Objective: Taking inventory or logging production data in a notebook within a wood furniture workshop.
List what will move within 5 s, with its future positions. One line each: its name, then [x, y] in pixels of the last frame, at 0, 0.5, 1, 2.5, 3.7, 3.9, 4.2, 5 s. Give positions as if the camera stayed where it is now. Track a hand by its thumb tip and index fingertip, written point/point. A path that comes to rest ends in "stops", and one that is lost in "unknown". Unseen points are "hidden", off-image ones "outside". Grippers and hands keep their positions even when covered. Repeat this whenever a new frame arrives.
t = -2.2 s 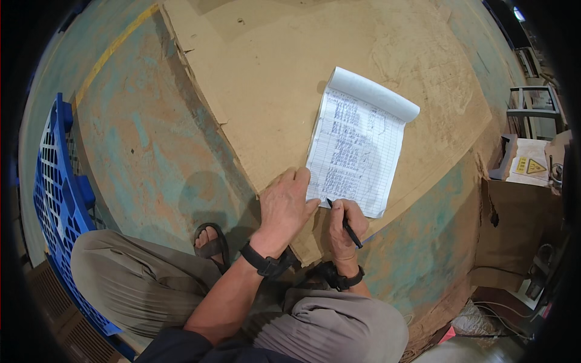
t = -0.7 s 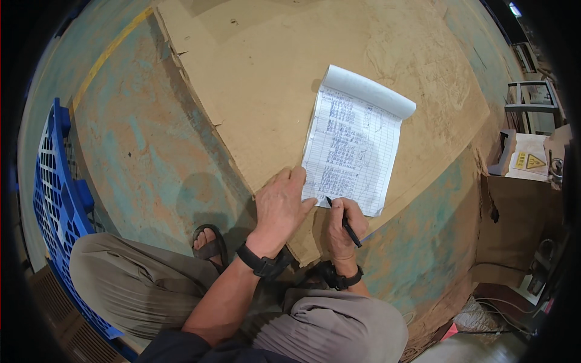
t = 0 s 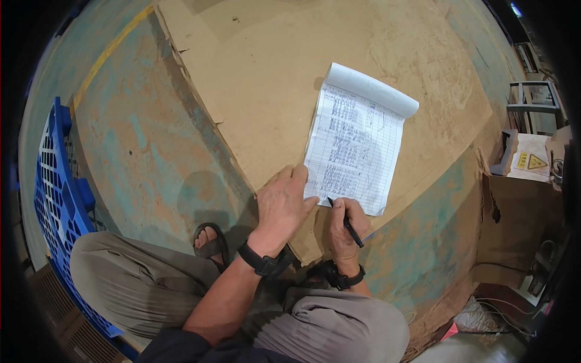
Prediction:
black pen: [347, 223] [349, 224] [348, 224] [352, 223] [351, 224] [350, 224] [353, 224] [403, 228]
right hand: [339, 201]/[339, 203] [341, 201]/[340, 203] [342, 200]/[339, 205] [342, 201]/[342, 203] [342, 201]/[341, 205] [343, 201]/[342, 206] [345, 201]/[344, 205] [395, 202]/[387, 205]

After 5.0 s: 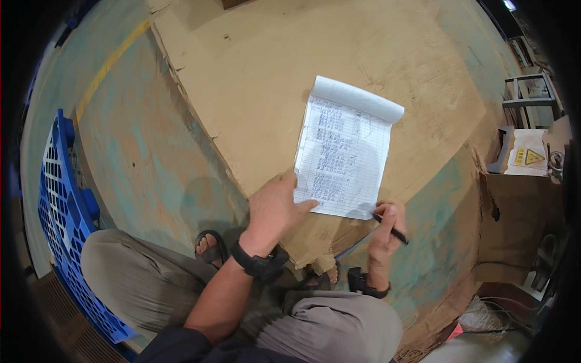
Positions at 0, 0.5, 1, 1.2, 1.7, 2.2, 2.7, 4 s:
black pen: [391, 230] [394, 219] [344, 229] stops
left hand: [306, 200]/[289, 182] [308, 107]/[297, 81] [306, 232]/[313, 215] stops
right hand: [382, 205]/[375, 208] [389, 197]/[379, 195] [332, 212]/[332, 208] stops

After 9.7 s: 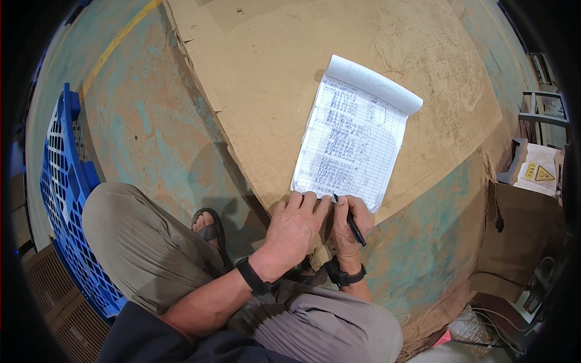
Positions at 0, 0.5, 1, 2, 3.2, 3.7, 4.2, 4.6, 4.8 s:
black pen: [350, 220] [351, 220] [350, 220] [352, 219] [352, 222] [350, 221] [355, 223] [365, 228] [357, 227]
left hand: [312, 223]/[326, 197] [313, 223]/[326, 196] [313, 222]/[327, 196] [314, 222]/[328, 196] [313, 222]/[328, 196] [313, 222]/[328, 196] [313, 221]/[328, 196] [304, 214]/[307, 203] [304, 199]/[297, 190]
right hand: [342, 199]/[343, 200] [343, 199]/[343, 200] [342, 199]/[343, 200] [346, 198]/[346, 199] [345, 200]/[344, 202] [343, 200]/[344, 202] [347, 201]/[347, 204] [358, 209]/[356, 210] [349, 207]/[349, 207]

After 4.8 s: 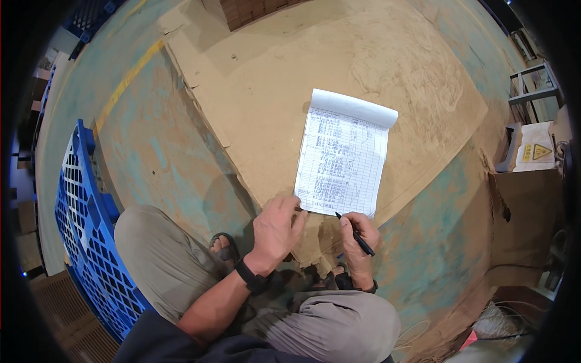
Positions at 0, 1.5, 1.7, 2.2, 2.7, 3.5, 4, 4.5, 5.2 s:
black pen: [355, 234] [329, 231] [329, 232] [331, 231] stops
left hand: [304, 215]/[297, 207] [306, 211]/[294, 195] stops
right hand: [345, 218]/[346, 218] [321, 215]/[322, 213] [320, 216]/[321, 215] [322, 214]/[323, 213] [324, 214]/[325, 215] stops

